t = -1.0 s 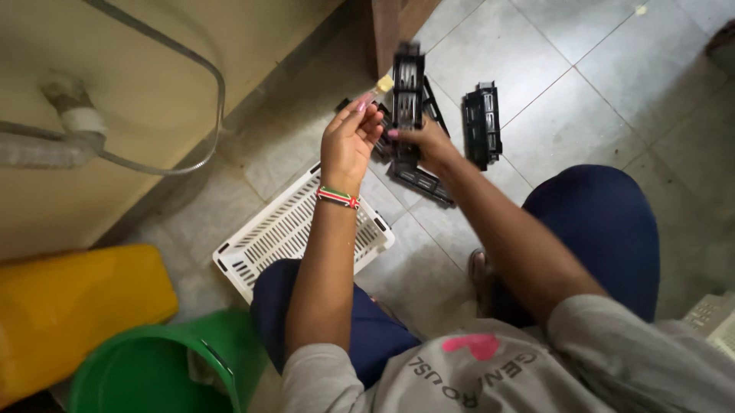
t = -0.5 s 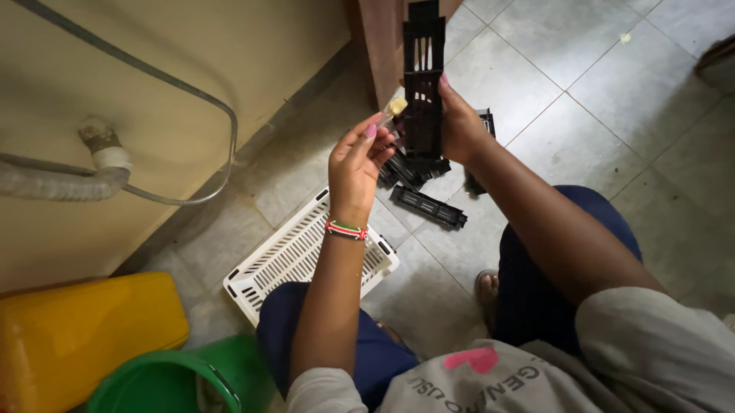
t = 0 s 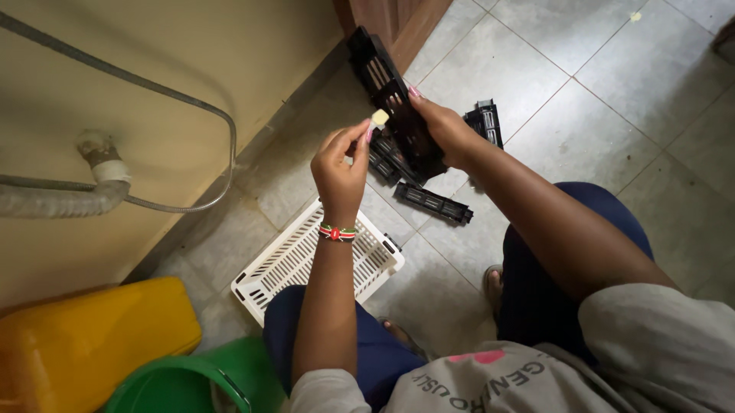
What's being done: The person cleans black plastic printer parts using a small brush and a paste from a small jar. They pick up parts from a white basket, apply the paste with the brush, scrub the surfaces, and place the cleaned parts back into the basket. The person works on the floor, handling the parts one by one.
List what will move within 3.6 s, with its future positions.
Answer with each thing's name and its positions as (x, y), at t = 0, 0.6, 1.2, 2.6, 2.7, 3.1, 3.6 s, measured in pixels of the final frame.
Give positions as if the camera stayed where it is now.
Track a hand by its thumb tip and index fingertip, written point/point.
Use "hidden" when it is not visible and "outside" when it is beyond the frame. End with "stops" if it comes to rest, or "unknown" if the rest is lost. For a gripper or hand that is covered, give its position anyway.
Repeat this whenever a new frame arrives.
long black slotted plastic part: (397, 106) (387, 126) (388, 126) (389, 125) (388, 123) (387, 126) (411, 89)
small brush with pale yellow bristles: (376, 123) (370, 138) (376, 141) (360, 129) (351, 116) (355, 110) (401, 136)
left hand: (366, 133)/(366, 121) (374, 149)/(373, 143) (372, 151)/(371, 147) (351, 135)/(352, 127) (339, 127)/(340, 117) (340, 124)/(341, 115) (390, 144)/(389, 134)
right hand: (414, 94)/(392, 107) (399, 111)/(383, 131) (398, 110)/(387, 133) (401, 106)/(387, 129) (405, 108)/(378, 127) (404, 95)/(370, 129) (438, 65)/(384, 76)

